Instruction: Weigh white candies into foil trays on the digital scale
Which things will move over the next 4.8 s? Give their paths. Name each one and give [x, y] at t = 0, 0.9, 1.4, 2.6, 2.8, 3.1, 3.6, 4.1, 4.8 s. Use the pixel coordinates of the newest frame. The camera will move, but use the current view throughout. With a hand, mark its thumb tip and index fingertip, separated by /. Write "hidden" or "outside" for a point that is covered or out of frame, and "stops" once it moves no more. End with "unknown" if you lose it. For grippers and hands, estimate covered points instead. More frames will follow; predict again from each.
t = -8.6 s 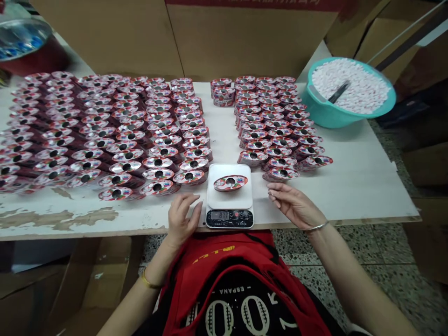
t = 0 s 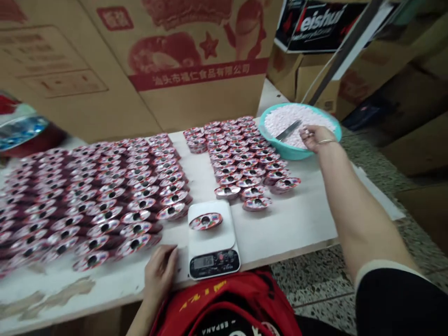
oval red foil tray: [206, 221] [206, 221] [206, 221] [206, 223] [196, 196] [193, 151] stops
oval red foil tray: [171, 211] [171, 211] [171, 211] [171, 211] [171, 211] [171, 211] [171, 212] [200, 219] [205, 223]
left hand: [175, 253]/[176, 251] [179, 259]/[182, 256] [178, 255]/[182, 253] [207, 239]/[203, 215] [195, 199]/[196, 187] [195, 151]/[192, 149] [176, 216]/[174, 211] [196, 226]/[199, 222] [181, 242]/[178, 226]

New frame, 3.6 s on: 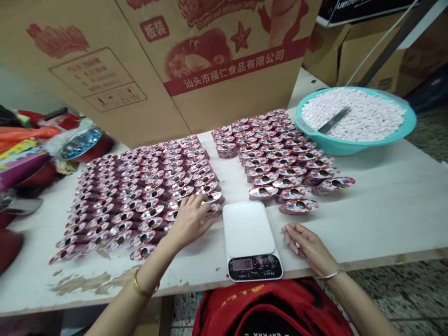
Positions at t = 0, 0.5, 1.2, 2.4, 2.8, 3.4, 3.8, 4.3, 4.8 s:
oval red foil tray: [209, 209] [240, 218] [245, 222] stops
left hand: [215, 213]/[212, 208] [238, 225]/[240, 221] [223, 239]/[219, 223] [220, 248]/[221, 241] [218, 246]/[219, 240] [220, 255]/[223, 248] stops
right hand: [285, 225]/[283, 230] [287, 238]/[286, 230] [248, 223]/[243, 225] unknown

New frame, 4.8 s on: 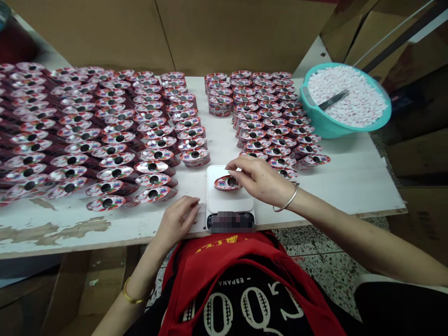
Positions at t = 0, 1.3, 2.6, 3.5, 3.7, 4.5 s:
oval red foil tray: [230, 182] [230, 182] [230, 182] [226, 143] [219, 109] [219, 107]
oval red foil tray: [195, 155] [195, 155] [195, 155] [195, 155] [195, 155] [205, 156]
left hand: [198, 208]/[201, 202] [194, 205]/[196, 200] [199, 203]/[202, 192] [224, 149]/[227, 134] [219, 114]/[220, 105] [206, 164]/[205, 164]
right hand: [231, 171]/[226, 174] [336, 106]/[338, 104] [260, 163]/[256, 160] [265, 189]/[259, 189] [263, 190]/[256, 191] [262, 192]/[256, 192]

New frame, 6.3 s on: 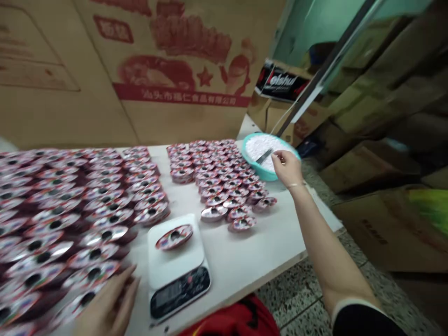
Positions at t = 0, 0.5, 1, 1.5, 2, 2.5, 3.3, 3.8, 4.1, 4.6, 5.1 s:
oval red foil tray: [174, 237] [174, 237] [174, 237] [174, 237] [174, 237] [174, 237] [181, 235] [185, 214] [187, 182] stops
oval red foil tray: [151, 212] [151, 212] [151, 212] [151, 212] [151, 212] [151, 212] [151, 212] [154, 211] [155, 211] [158, 211] [182, 234]
right hand: [271, 158]/[271, 158] [269, 153]/[272, 154] [273, 147]/[273, 149] [179, 236]/[177, 238] [178, 226]/[174, 230] [186, 222]/[191, 218] [191, 224]/[185, 224] [216, 233]/[212, 231] [213, 236]/[208, 236] [207, 247]/[206, 245] [214, 250]/[214, 248]

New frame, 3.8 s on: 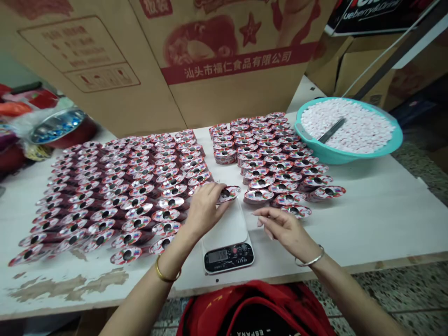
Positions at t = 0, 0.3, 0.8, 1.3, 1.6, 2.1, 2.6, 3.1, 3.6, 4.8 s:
oval red foil tray: [226, 193] [226, 163] stops
oval red foil tray: [201, 188] [201, 188] [202, 188] [224, 211] [223, 215] stops
narrow metal scoop: [332, 130] [332, 130] [332, 130] [332, 130] [332, 130] [332, 130] [332, 130] [326, 132] [319, 134] [319, 134]
left hand: [232, 198]/[226, 187] [231, 165]/[228, 160] [204, 192]/[202, 190] [222, 217]/[222, 213] [216, 225]/[214, 206] [227, 241]/[222, 216] [227, 236]/[223, 211] [200, 244]/[197, 223] [199, 250]/[197, 233] [207, 257]/[207, 239]
right hand: [259, 217]/[254, 214] [255, 219]/[249, 218] [249, 229]/[247, 226] [257, 233]/[256, 230] [233, 220]/[235, 222] [291, 163]/[291, 159] [321, 142]/[333, 151] unknown

